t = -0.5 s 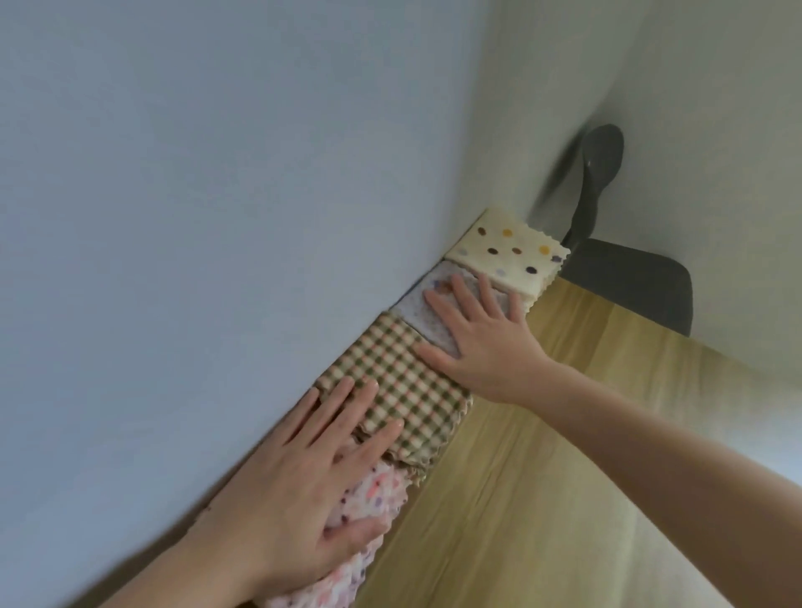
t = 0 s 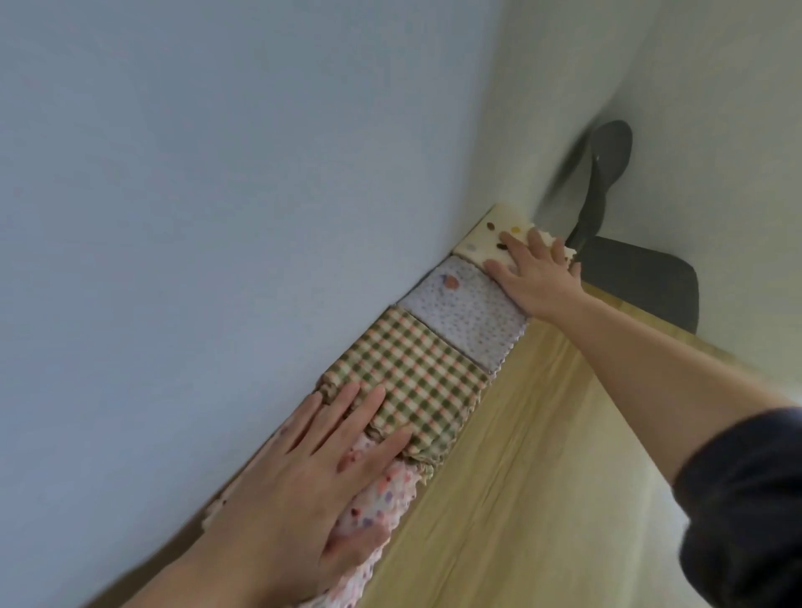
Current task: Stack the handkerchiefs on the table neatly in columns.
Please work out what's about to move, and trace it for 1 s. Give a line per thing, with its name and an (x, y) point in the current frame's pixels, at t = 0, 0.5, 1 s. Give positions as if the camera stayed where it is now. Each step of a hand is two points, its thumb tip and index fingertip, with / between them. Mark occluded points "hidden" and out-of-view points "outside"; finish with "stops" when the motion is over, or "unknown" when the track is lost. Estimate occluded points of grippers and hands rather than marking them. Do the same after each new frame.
left hand: (383, 523)/(399, 428) (385, 519)/(397, 425) (384, 498)/(385, 408)
right hand: (487, 262)/(504, 236) (460, 267)/(481, 236) (437, 311)/(451, 269)

